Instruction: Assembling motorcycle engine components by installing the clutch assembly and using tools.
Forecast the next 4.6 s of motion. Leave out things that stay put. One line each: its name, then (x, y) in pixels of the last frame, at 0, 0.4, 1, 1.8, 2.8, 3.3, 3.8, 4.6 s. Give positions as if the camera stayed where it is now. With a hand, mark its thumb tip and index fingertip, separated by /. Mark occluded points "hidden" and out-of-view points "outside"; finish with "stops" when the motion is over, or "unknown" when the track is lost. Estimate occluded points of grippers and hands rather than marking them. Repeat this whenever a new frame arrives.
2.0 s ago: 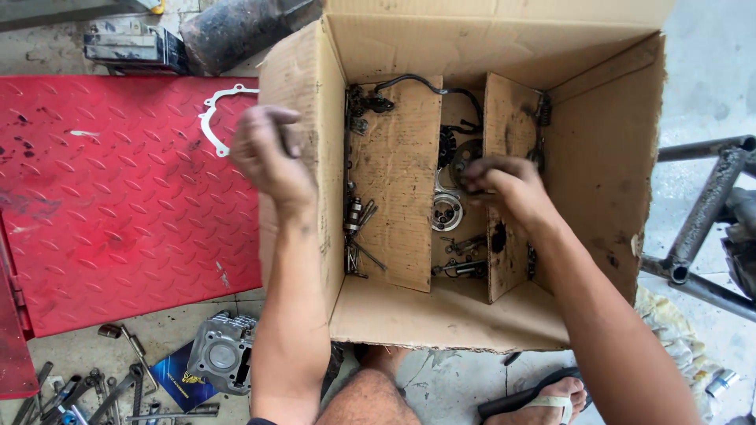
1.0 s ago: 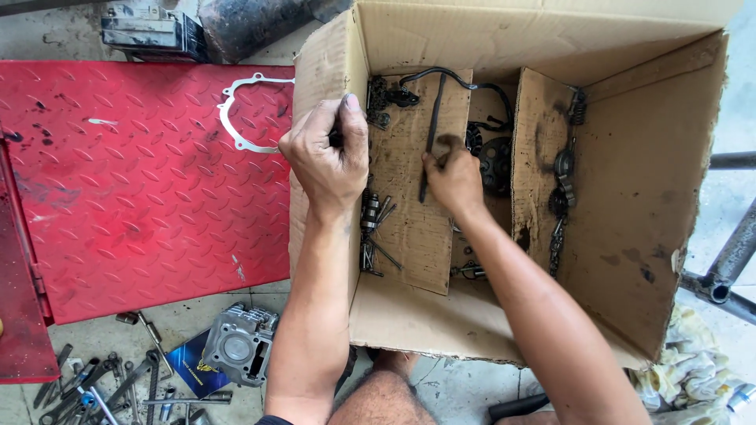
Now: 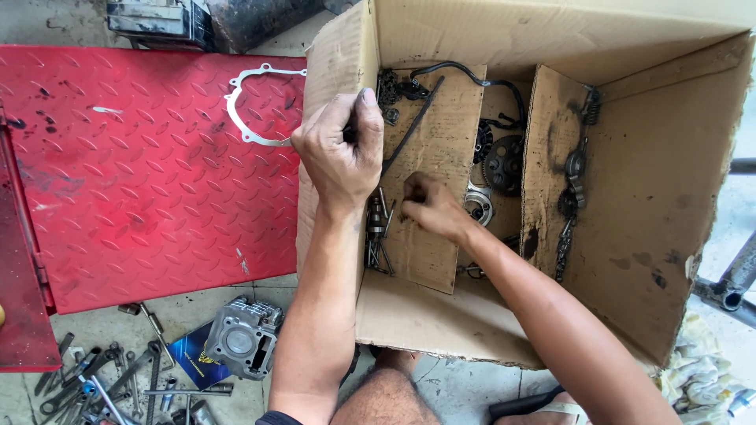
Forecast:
large open cardboard box: (510, 179) (510, 183) (506, 187) (501, 186) (437, 170) (441, 166) (458, 173) (465, 174)
left hand: (366, 89)/(374, 121) (364, 90)/(373, 117) (366, 95)/(370, 102) (367, 95)/(373, 105) (463, 202)/(449, 201) (418, 217)/(402, 211) (405, 230)/(386, 228) (411, 234)/(394, 236)
right hand: (399, 210)/(401, 200) (383, 275)/(386, 271) (381, 242)/(385, 250) (373, 252)/(382, 262) (606, 252)/(598, 252) (544, 244)/(506, 216) (585, 275)/(579, 267) (583, 271)/(587, 272)

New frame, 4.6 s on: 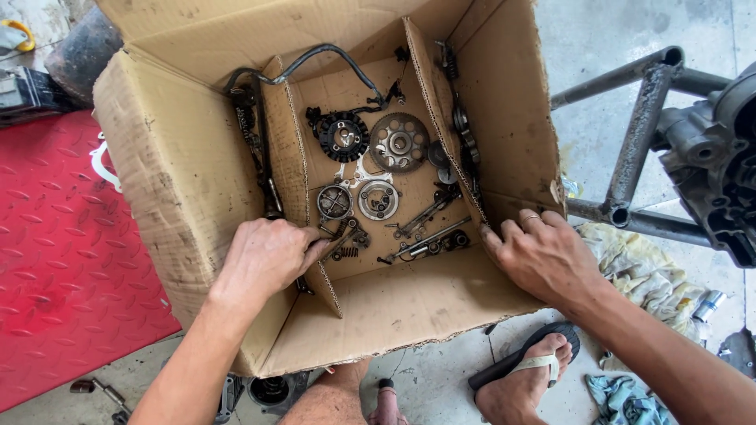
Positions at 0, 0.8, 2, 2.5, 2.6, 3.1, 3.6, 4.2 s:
large open cardboard box: (337, 177) (341, 174) (373, 67) stops
left hand: (319, 244)/(306, 249) (324, 241)/(311, 244) (661, 120)/(651, 97) outside outside outside outside outside
right hand: (497, 238)/(504, 238) (349, 238)/(356, 241) outside outside outside outside outside outside

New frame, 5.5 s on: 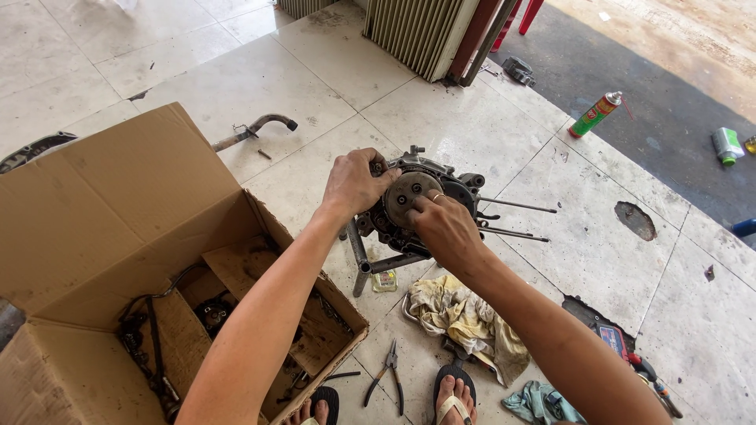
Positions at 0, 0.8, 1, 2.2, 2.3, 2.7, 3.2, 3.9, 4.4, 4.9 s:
left hand: (398, 174)/(386, 175) (411, 210)/(389, 194) (380, 179)/(372, 177) (390, 185)/(397, 186) (398, 190)/(396, 194) (398, 212)/(405, 207) (396, 212)/(397, 209) (397, 209)/(395, 200) (399, 209)/(401, 201) (400, 206)/(402, 203)
right hand: (418, 218)/(419, 219) (427, 194)/(419, 184) (417, 206)/(411, 194) (426, 196)/(418, 188) (428, 195)/(422, 186) (420, 204)/(415, 198) (425, 195)/(419, 189) (417, 194)/(423, 193) (422, 195)/(419, 187) (422, 192)/(419, 185)

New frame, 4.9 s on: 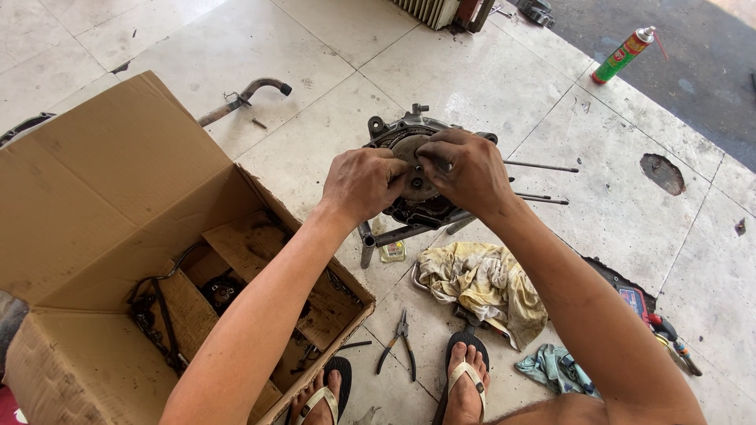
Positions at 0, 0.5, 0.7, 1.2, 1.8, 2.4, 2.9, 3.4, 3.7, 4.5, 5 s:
handful of clutch springs and bolts: (423, 161) (424, 156) (424, 158) (425, 162) (421, 160) (425, 157) hidden hidden hidden (458, 174) (459, 172)
left hand: (403, 174)/(406, 171) (398, 174)/(403, 172) (402, 173)/(407, 162) (403, 175)/(406, 170) (399, 178)/(404, 172) (402, 162)/(402, 153) (393, 128)/(398, 119) (408, 126)/(416, 118) (416, 145)/(404, 135) (403, 182)/(415, 164) (413, 184)/(412, 180)
right hand: (427, 158)/(423, 150) (425, 152)/(420, 142) (424, 153)/(423, 149) (424, 157)/(423, 151) (416, 150)/(422, 147) (420, 150)/(422, 145) (396, 174)/(391, 159) (417, 157)/(409, 139) (430, 171)/(426, 160) stops

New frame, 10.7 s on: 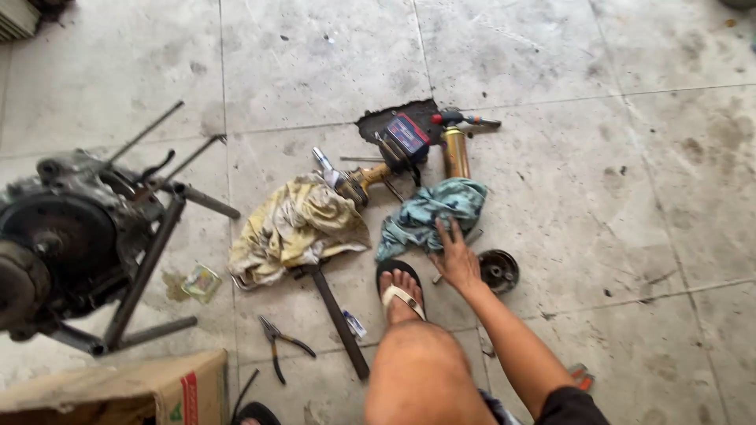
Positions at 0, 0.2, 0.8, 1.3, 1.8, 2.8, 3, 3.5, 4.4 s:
round metal clutch assembly: hidden (23, 320) (4, 282) outside outside outside outside outside outside
blue-green rag: (432, 217) (440, 224) outside stops
metal T-handle socket wrench: (455, 260) (455, 260) (438, 206) (424, 158) outside outside outside outside hidden
right hand: (435, 259)/(440, 223) (457, 220)/(460, 213) (450, 266)/(452, 248) (432, 162)/(424, 165) outside outside outside outside outside

